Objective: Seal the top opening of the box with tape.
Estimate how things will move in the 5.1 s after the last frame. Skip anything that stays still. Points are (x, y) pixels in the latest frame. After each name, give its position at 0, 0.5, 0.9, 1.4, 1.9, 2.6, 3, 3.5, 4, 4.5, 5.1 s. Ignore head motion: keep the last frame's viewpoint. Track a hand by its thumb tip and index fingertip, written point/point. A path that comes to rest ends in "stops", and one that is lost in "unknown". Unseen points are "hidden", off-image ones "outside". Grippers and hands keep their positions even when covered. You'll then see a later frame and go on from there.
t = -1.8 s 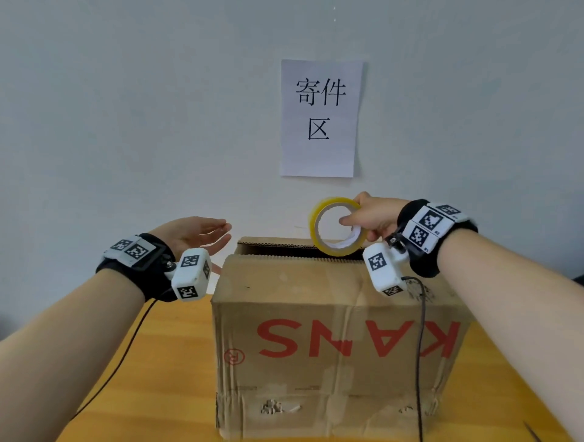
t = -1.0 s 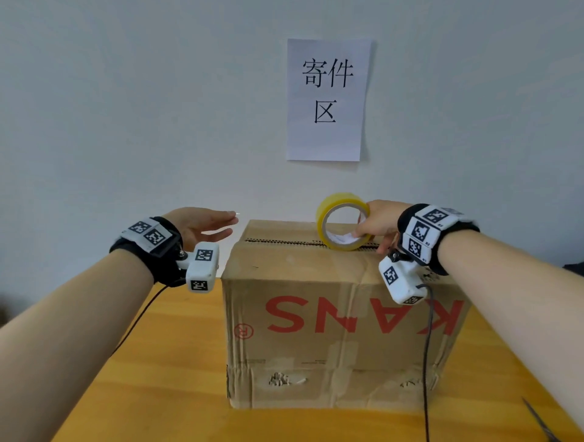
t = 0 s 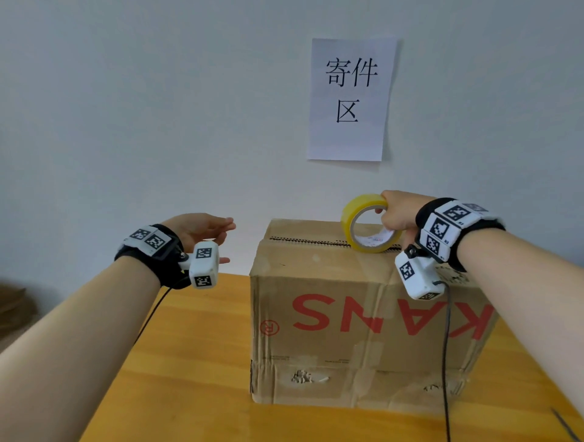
left hand: (236, 224)/(233, 230) (245, 242)/(245, 246) (252, 251)/(252, 257) (266, 263)/(260, 271) (249, 278)/(246, 281) (274, 219)/(262, 235) (280, 236)/(267, 237) (281, 243)/(274, 230) (342, 252)/(295, 242) (366, 257)/(311, 238) (334, 244)/(311, 262)
right hand: (387, 218)/(381, 211) (391, 220)/(384, 216) (390, 220)/(384, 215) (389, 221)/(384, 217) (391, 220)/(387, 216) (389, 233)/(396, 232) (390, 233)/(396, 235) (390, 232)/(394, 234) (382, 235)/(390, 235) (379, 235)/(390, 232) (381, 235)/(390, 230)

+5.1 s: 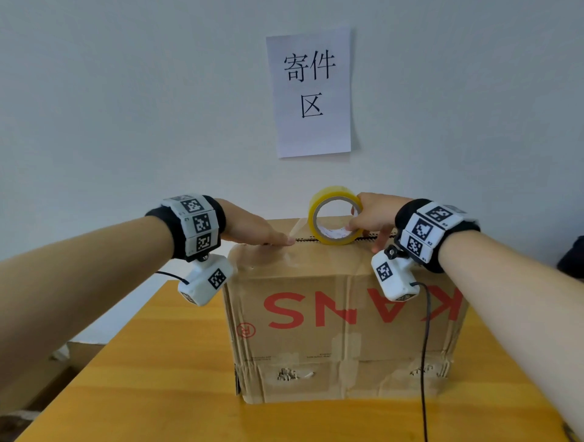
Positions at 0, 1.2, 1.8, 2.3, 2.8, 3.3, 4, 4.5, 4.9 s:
yellow tape roll: (336, 215) (344, 208) (346, 210) (342, 211) (339, 211) (341, 211) (357, 210) (357, 211) (328, 213)
left hand: (295, 241)/(279, 261) (301, 250)/(288, 239) (310, 244)/(292, 236) (311, 246)/(296, 242) (317, 243)/(302, 234) (321, 238)/(305, 232) (318, 234)/(305, 226) (317, 236)/(299, 232) (288, 235)/(273, 234)
right hand: (346, 226)/(356, 220) (361, 194)/(362, 188) (358, 215)/(363, 206) (355, 218)/(360, 214) (347, 215)/(357, 213) (359, 209)/(362, 212) (376, 203)/(381, 206) (370, 213)/(378, 205) (340, 215)/(353, 210)

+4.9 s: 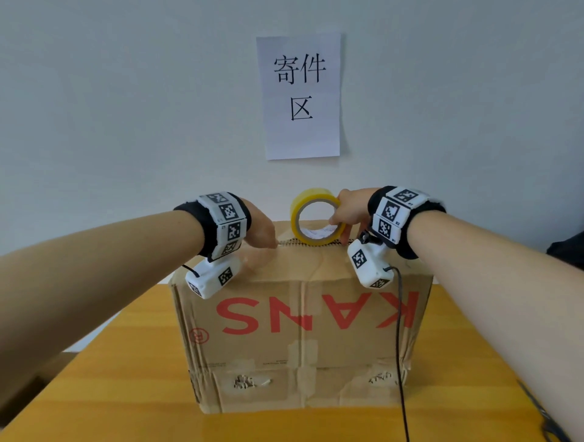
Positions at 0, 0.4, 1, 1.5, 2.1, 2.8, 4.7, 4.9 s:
yellow tape roll: (318, 217) (313, 217) (307, 209) (311, 218) (309, 219) (350, 218) (339, 218) (343, 219)
left hand: (276, 240)/(261, 238) (281, 246)/(279, 242) (278, 234)/(283, 232) (280, 243)/(275, 252) (286, 245)/(273, 242) (282, 246)/(272, 242) (316, 243)/(306, 245) (312, 243)/(306, 242)
right hand: (329, 220)/(342, 214) (326, 222)/(338, 207) (317, 199)/(328, 204) (327, 213)/(332, 202) (327, 221)/(333, 223) (369, 208)/(368, 211) (354, 223)/(362, 215) (362, 220)/(366, 213)

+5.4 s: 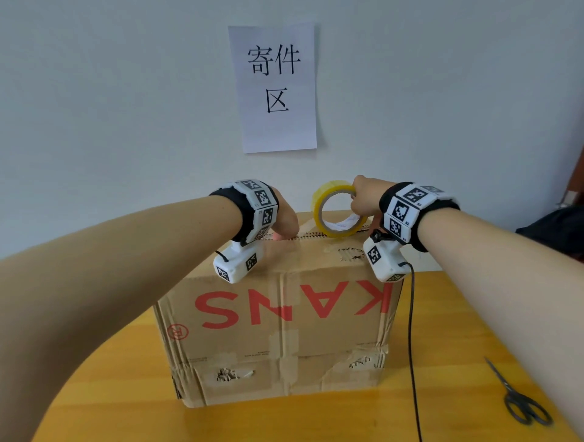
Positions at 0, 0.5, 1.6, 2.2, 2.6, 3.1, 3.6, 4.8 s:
yellow tape roll: (339, 209) (348, 208) (344, 208) (338, 209) (329, 209) (302, 212) (331, 212) (326, 211)
left hand: (278, 229)/(276, 226) (272, 233)/(281, 225) (291, 226)/(300, 228) (293, 237)/(303, 236) (288, 237)/(293, 239) (266, 247)/(280, 244) (267, 237)/(268, 242) (291, 253)/(292, 243)
right hand: (360, 202)/(361, 192) (365, 197)/(363, 189) (364, 198)/(356, 185) (348, 215)/(357, 211) (339, 216)/(348, 214) (319, 216)/(328, 216) (353, 203)/(354, 208) (343, 213)/(347, 211)

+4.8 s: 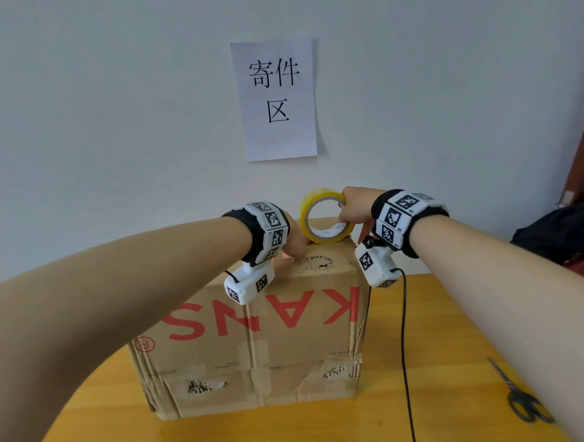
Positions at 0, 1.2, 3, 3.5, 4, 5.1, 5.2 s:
yellow tape roll: (327, 216) (371, 218) (372, 222) (369, 218) (367, 215) (373, 242) (370, 244)
left hand: (294, 256)/(295, 247) (289, 247)/(295, 237) (321, 260)/(313, 256) (333, 243)/(328, 237) (331, 248)/(329, 236) (329, 249)/(330, 241) (322, 247)/(325, 238)
right hand: (343, 217)/(347, 215) (389, 206)/(393, 200) (397, 213)/(395, 203) (371, 203)/(386, 214) (383, 203)/(385, 206) (392, 234)/(393, 235) (391, 243)/(392, 245)

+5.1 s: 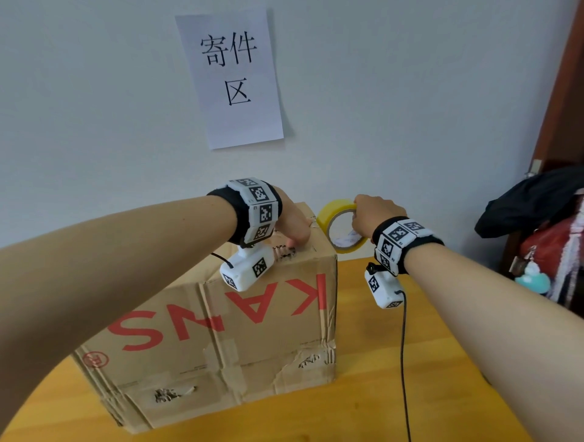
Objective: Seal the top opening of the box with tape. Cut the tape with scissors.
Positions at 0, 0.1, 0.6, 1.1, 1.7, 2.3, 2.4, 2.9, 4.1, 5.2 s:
yellow tape roll: (343, 226) (339, 228) (310, 242) (300, 247) (309, 250) (301, 252) (300, 249) (304, 252) hidden (314, 267)
black-handled scissors: hidden hidden hidden hidden hidden hidden hidden hidden (516, 378) (379, 251)
left hand: (293, 237)/(295, 229) (285, 235)/(291, 225) (260, 235)/(260, 230) (250, 230)/(265, 238) (257, 236)/(264, 242) (269, 227)/(282, 231) (267, 231)/(274, 231) (258, 235)/(269, 226) (375, 268)/(382, 271) (360, 233)/(355, 217)
right hand: (362, 216)/(363, 217) (360, 225)/(362, 227) (330, 239)/(335, 241) (316, 235)/(311, 230) (326, 238)/(320, 236) (311, 231)/(306, 228) (308, 222)/(303, 219) (316, 238)/(311, 231) (459, 342)/(468, 329) (378, 241)/(371, 235)

